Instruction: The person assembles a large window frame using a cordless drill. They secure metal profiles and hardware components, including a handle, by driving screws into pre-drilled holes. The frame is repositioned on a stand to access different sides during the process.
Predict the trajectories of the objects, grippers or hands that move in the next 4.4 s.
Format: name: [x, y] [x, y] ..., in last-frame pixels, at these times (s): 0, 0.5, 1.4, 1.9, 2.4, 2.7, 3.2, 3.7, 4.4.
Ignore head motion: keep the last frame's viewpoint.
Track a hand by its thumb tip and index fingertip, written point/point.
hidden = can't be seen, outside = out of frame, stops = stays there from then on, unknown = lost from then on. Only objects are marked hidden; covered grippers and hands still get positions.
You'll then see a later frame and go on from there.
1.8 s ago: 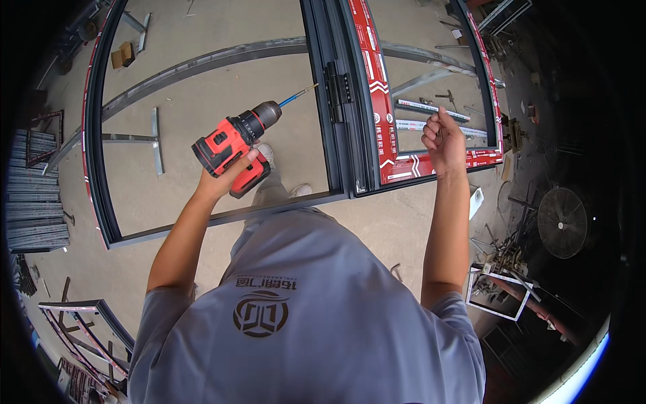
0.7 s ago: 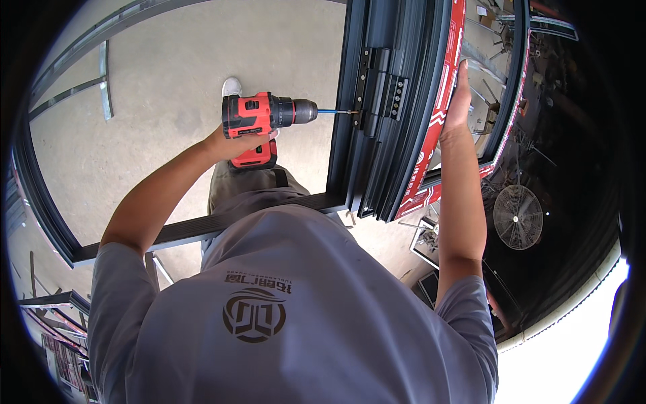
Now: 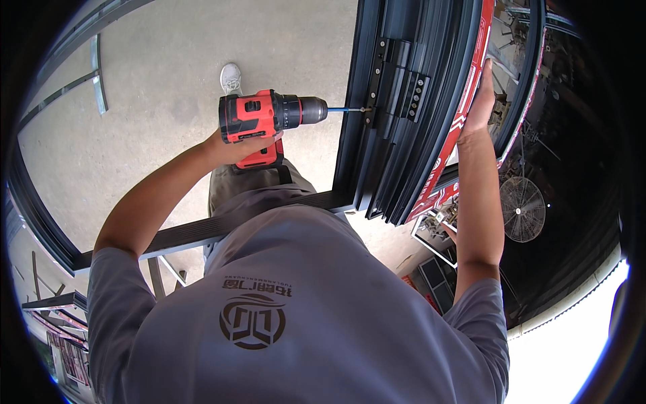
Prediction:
red and black cordless drill: [254, 117] [258, 116] [268, 113] [270, 118] [254, 102] [218, 120] [228, 231] [271, 252] [305, 248]
left hand: [277, 138]/[269, 134] [281, 140]/[276, 133] [290, 136]/[282, 135] [290, 137]/[286, 125] [279, 128]/[272, 125] [254, 141]/[246, 141] [276, 238]/[270, 225] [302, 257]/[305, 238] [324, 254]/[326, 240]
right hand: [487, 63]/[453, 52] [489, 61]/[452, 53] [489, 59]/[454, 52] [487, 59]/[452, 54] [489, 104]/[479, 91] [471, 173]/[469, 152] [409, 206]/[405, 186] [420, 223]/[421, 202] [434, 231]/[430, 201]

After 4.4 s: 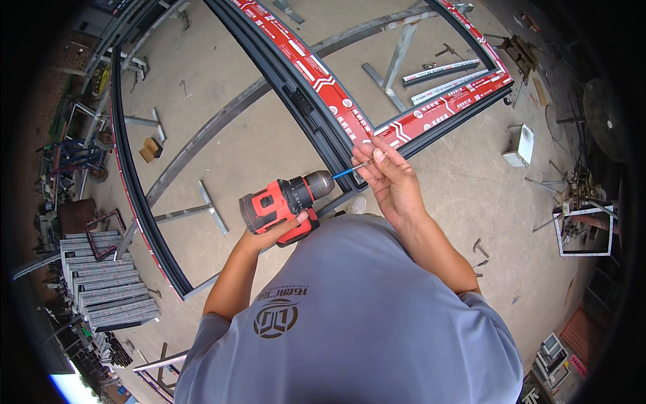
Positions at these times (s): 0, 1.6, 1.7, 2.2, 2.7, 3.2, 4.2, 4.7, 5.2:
red and black cordless drill: [275, 206] [244, 166] [248, 162] [264, 145] [266, 148] [266, 148] [269, 145] [270, 144] [241, 168]
small brass screw: [367, 163] [288, 116] [291, 112] [300, 104] [303, 105] [301, 105] [304, 105] [304, 103] hidden
left hand: [303, 217]/[298, 205] [261, 169]/[261, 168] [263, 166]/[264, 166] [277, 149]/[278, 150] [279, 152]/[277, 155] [280, 152]/[280, 152] [283, 150]/[282, 150] [282, 149]/[281, 149] [258, 173]/[251, 170]
right hand: [380, 150]/[370, 138] [347, 43]/[353, 59] [345, 43]/[350, 59] [329, 44]/[344, 64] [327, 45]/[333, 66] [328, 43]/[335, 66] [329, 42]/[339, 63] [330, 42]/[344, 62] [333, 45]/[349, 56]

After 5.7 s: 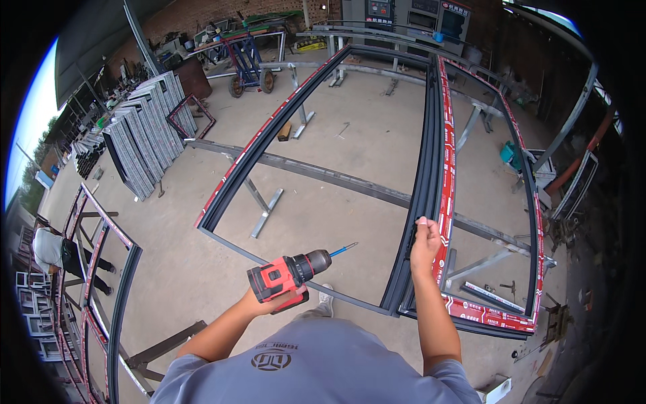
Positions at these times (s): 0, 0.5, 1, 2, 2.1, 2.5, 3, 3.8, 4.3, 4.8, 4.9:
red and black cordless drill: [280, 278] [231, 297] [175, 299] [121, 276] [121, 268] [122, 216] [144, 176] [151, 143] [164, 122] [191, 97] [199, 95]
small brass screw: hidden hidden hidden hidden hidden hidden hidden hidden [152, 119] [184, 88] [196, 85]
left hand: [300, 293]/[297, 282] [256, 328]/[250, 305] [154, 321]/[176, 298] [130, 265]/[140, 258] [131, 260]/[140, 254] [134, 218]/[140, 216] [143, 191]/[146, 192] [136, 147]/[139, 148] [151, 117]/[153, 119] [182, 94]/[184, 96] [190, 94]/[194, 96]
right hand: [420, 223]/[415, 229] [251, 324]/[251, 297] [177, 316]/[178, 306] [129, 276]/[127, 269] [128, 270]/[127, 263] [127, 219]/[125, 210] [146, 181]/[146, 173] [152, 147]/[154, 144] [163, 125]/[166, 122] [187, 99]/[191, 98] [195, 97]/[199, 95]

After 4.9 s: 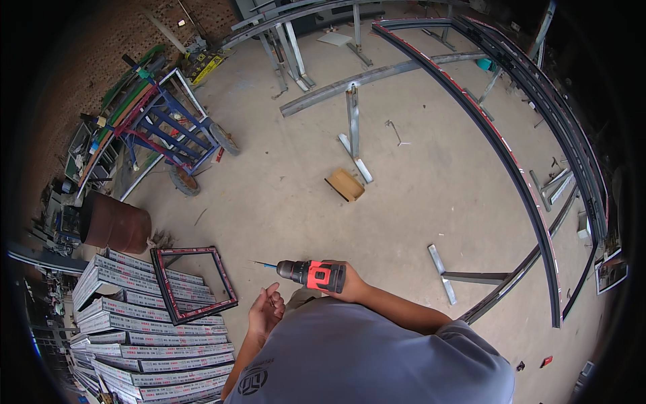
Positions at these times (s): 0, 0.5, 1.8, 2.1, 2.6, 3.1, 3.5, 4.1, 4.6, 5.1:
red and black cordless drill: [317, 275] [393, 200] [519, 99] [518, 84] [523, 88] [538, 118] [553, 149] [566, 168] [569, 172] [568, 174]
slim black bar handle with metal fittings: hidden hidden [347, 114] [348, 112] [371, 102] [440, 71] [483, 109] [480, 130] [485, 143] [484, 145]
small brass screw: [257, 262] [356, 151] [495, 73] [494, 60] [499, 62] [527, 90] [551, 126] [564, 138] [567, 147] [566, 147]
left hand: [261, 290]/[274, 284] [308, 180]/[319, 172] [353, 111]/[343, 117] [352, 110]/[346, 113] [369, 99]/[368, 102] [444, 68]/[441, 73] [487, 110]/[480, 109] [487, 134]/[480, 133] [491, 146]/[483, 145] [489, 148]/[480, 145]
right hand: [317, 291]/[316, 276] [378, 207]/[384, 200] [501, 102]/[502, 100] [502, 88]/[504, 86] [506, 90]/[508, 89] [521, 115]/[527, 115] [537, 145]/[543, 146] [552, 164]/[556, 164] [554, 168]/[558, 170] [554, 169]/[557, 171]

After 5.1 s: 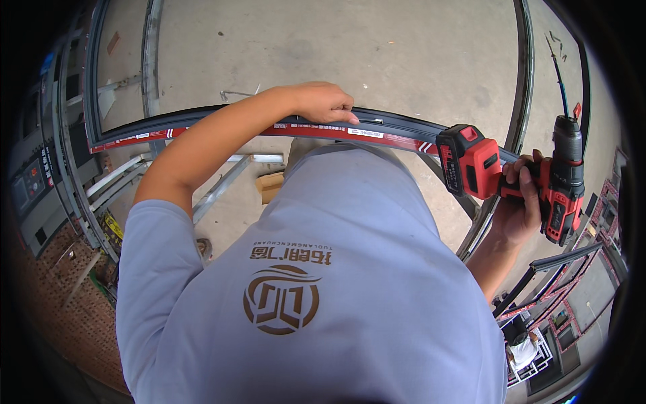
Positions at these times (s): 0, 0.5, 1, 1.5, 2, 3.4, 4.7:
red and black cordless drill: [559, 196] [556, 202] [551, 200] [552, 193] [551, 175] [454, 43] [389, 49]
slim black bar handle with metal fittings: [345, 117] [351, 116] [352, 118] [349, 117] [353, 119] [350, 129] [358, 126]
small brass screw: [548, 41] [550, 52] [545, 55] [534, 44] [490, 27] [372, 94] [361, 119]
left hand: [357, 124]/[338, 116] [363, 124]/[343, 115] [365, 123]/[348, 119] [359, 118]/[346, 118] [364, 119]/[350, 120] [353, 129]/[352, 132] [357, 124]/[356, 126]
right hand: [524, 174]/[534, 148] [523, 180]/[534, 154] [520, 179]/[530, 155] [522, 175]/[529, 149] [514, 165]/[520, 138] [467, 70]/[453, 66] [421, 63]/[408, 68]

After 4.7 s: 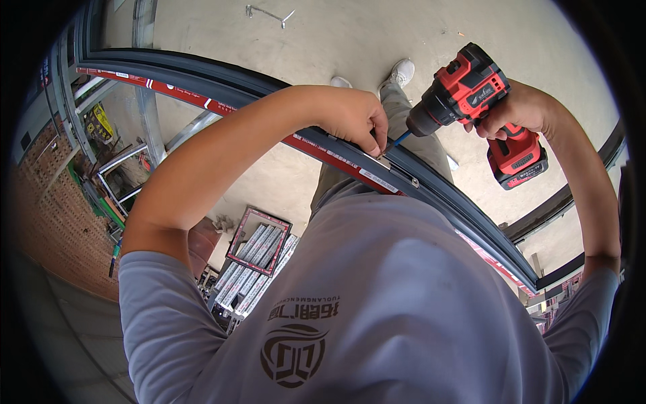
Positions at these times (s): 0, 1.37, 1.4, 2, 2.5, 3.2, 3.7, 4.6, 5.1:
red and black cordless drill: [468, 89] [464, 86] [466, 88] [464, 90] [463, 89] [461, 88] [456, 89] [448, 90] [448, 89]
left hand: [376, 156]/[375, 150] [309, 156]/[339, 139] [309, 156]/[339, 139] [307, 158]/[340, 139] stops
right hand: [493, 137]/[475, 126] [486, 133]/[484, 125] [486, 133]/[485, 125] [485, 133]/[484, 125] [483, 130]/[482, 123] [482, 128]/[479, 119] [476, 130]/[470, 116] [470, 132]/[463, 123] [471, 128]/[461, 120]

